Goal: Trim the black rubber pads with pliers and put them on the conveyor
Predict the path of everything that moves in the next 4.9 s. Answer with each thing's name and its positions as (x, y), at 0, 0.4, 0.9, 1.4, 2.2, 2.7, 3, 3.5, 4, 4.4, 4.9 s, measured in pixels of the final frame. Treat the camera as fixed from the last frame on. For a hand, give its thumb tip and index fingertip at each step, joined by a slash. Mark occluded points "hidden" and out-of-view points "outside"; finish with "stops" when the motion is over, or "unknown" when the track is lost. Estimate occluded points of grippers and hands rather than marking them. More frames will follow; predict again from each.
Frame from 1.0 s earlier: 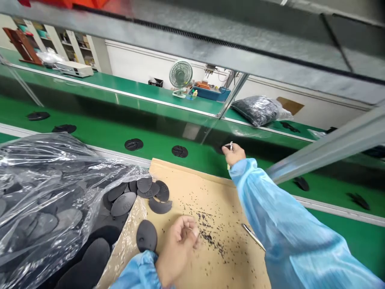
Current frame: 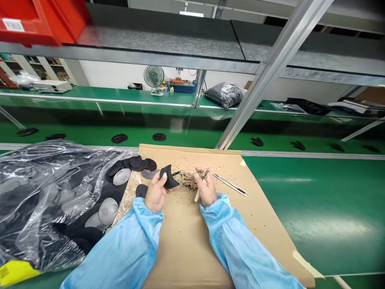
small cutting pliers: (202, 183) (194, 183) (187, 184) (186, 184) (187, 185) (187, 185) (187, 185) (187, 184) (199, 181) (199, 182) (200, 184)
black layered rubber pad with stem: (168, 177) (168, 177) (169, 178) (169, 178) (169, 178) (170, 178) (169, 177) (169, 177) (173, 180) (176, 182) (177, 183)
left hand: (168, 174)/(167, 170) (170, 173)/(167, 172) (170, 173)/(167, 175) (170, 173)/(167, 173) (170, 173)/(166, 171) (170, 173)/(167, 171) (169, 173)/(166, 170) (168, 173)/(167, 170) (173, 175)/(172, 173) (176, 179)/(175, 176) (177, 180)/(177, 178)
right hand: (194, 174)/(195, 170) (186, 184)/(188, 172) (185, 186)/(184, 175) (188, 188)/(183, 178) (187, 188)/(183, 180) (187, 189)/(183, 186) (187, 189)/(183, 182) (190, 190)/(186, 179) (189, 182)/(190, 178) (190, 185)/(190, 178) (193, 184)/(193, 180)

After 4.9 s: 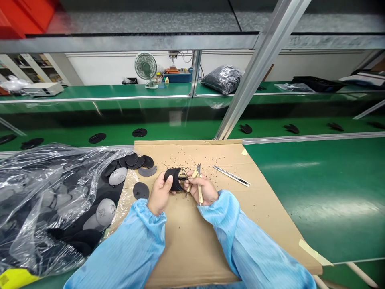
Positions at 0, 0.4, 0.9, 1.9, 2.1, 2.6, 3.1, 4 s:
small cutting pliers: (197, 178) (196, 177) (196, 178) (196, 178) (198, 177) (195, 177) (179, 187) (179, 191)
black layered rubber pad with stem: (173, 179) (172, 178) (173, 178) (172, 178) (169, 173) (169, 175) (168, 181) (168, 185)
left hand: (173, 176)/(174, 173) (172, 173)/(173, 175) (172, 176)/(173, 173) (173, 175)/(172, 173) (175, 177)/(169, 171) (170, 174)/(165, 170) (169, 177)/(170, 172) (170, 179)/(171, 173)
right hand: (190, 180)/(190, 174) (188, 179)/(188, 174) (187, 179)/(187, 175) (189, 180)/(187, 174) (189, 178)/(188, 171) (186, 180)/(185, 172) (183, 192)/(176, 179) (183, 194)/(176, 192)

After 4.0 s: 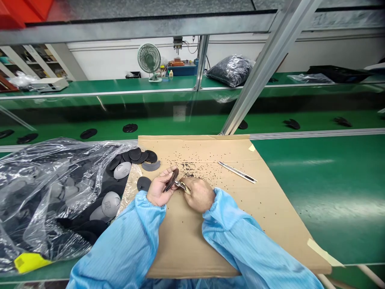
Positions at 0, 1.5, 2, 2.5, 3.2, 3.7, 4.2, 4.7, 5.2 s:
small cutting pliers: (183, 186) (148, 164) (156, 150) (165, 141) (200, 162) (188, 170) (189, 168) (187, 170) (191, 170)
black layered rubber pad with stem: (171, 180) hidden hidden hidden (163, 170) (164, 168) (168, 172) (171, 173) (172, 175)
black oval rubber pad: (151, 157) (151, 157) (151, 156) (161, 148) (182, 164) (178, 171) (174, 170) (173, 171) (175, 173)
right hand: (186, 189)/(180, 187) (153, 170)/(149, 167) (153, 157)/(153, 151) (159, 148)/(160, 144) (188, 162)/(192, 160) (179, 171)/(180, 171) (178, 170)/(179, 164) (177, 171)/(179, 169) (176, 173)/(180, 168)

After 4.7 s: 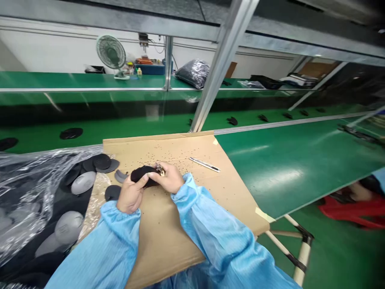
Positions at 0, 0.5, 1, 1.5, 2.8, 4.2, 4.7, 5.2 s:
small cutting pliers: (160, 169) (163, 169) (160, 171) (156, 179) (186, 175) (121, 172) (247, 167) (268, 169)
black layered rubber pad with stem: (141, 176) (142, 178) (139, 173) (141, 175) (167, 186) (109, 131) hidden hidden
black oval rubber pad: (145, 173) (146, 175) (140, 171) (143, 173) (167, 183) (109, 130) hidden hidden
black crescent rubber piece: (120, 177) (120, 177) (120, 177) (120, 177) (120, 177) hidden (237, 174) hidden
left hand: (149, 174)/(148, 168) (150, 175)/(149, 171) (141, 168)/(145, 167) (142, 169)/(149, 172) (160, 183)/(158, 170) unknown
right hand: (149, 173)/(152, 170) (148, 175)/(152, 169) (148, 176)/(147, 170) (149, 177)/(145, 177) (176, 178)/(178, 175) (125, 176)/(121, 171) (226, 177)/(231, 177) (262, 169)/(265, 171)

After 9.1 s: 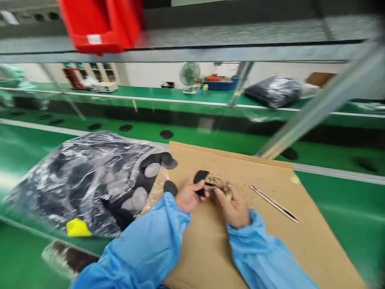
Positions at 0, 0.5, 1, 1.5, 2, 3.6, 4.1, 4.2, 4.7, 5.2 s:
small cutting pliers: hidden (219, 192) (218, 191) (222, 192) (219, 192) (244, 183) (163, 189) (161, 188) (219, 184) (229, 188)
black layered rubber pad with stem: (201, 181) (200, 182) (199, 181) (201, 178) (202, 180) (214, 189) (208, 186) (206, 185) (201, 182) (198, 178)
black oval rubber pad: (170, 189) (170, 189) (170, 189) (170, 189) (170, 189) (170, 189) (185, 183) (188, 182) (207, 174) (210, 182)
left hand: (208, 183)/(208, 181) (206, 182)/(201, 181) (205, 181)/(200, 180) (207, 181)/(199, 178) (203, 179)/(198, 175) (210, 186)/(204, 181) unknown

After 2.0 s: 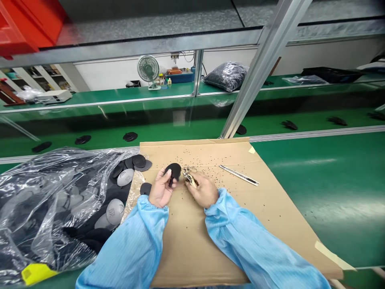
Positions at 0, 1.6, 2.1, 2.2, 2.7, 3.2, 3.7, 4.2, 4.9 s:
small cutting pliers: (190, 178) (206, 164) (138, 192) (136, 192) (182, 172) (196, 173) (197, 172) (195, 173) (195, 175)
black layered rubber pad with stem: (173, 173) (184, 178) (178, 176) (177, 176) (172, 174) (168, 172) (176, 179) (174, 180) (174, 176)
black oval rubber pad: (146, 189) (146, 189) (156, 181) (158, 179) (171, 167) (180, 172) (180, 177) (178, 177) (175, 175)
left hand: (172, 171)/(169, 168) (179, 176)/(175, 173) unknown
right hand: (188, 182)/(185, 176) (197, 165)/(201, 155) (144, 195)/(139, 193) (144, 194)/(138, 193) (171, 169)/(171, 163) (186, 174)/(188, 167) (188, 175)/(188, 171) (184, 177)/(185, 171) (183, 178)/(183, 172)

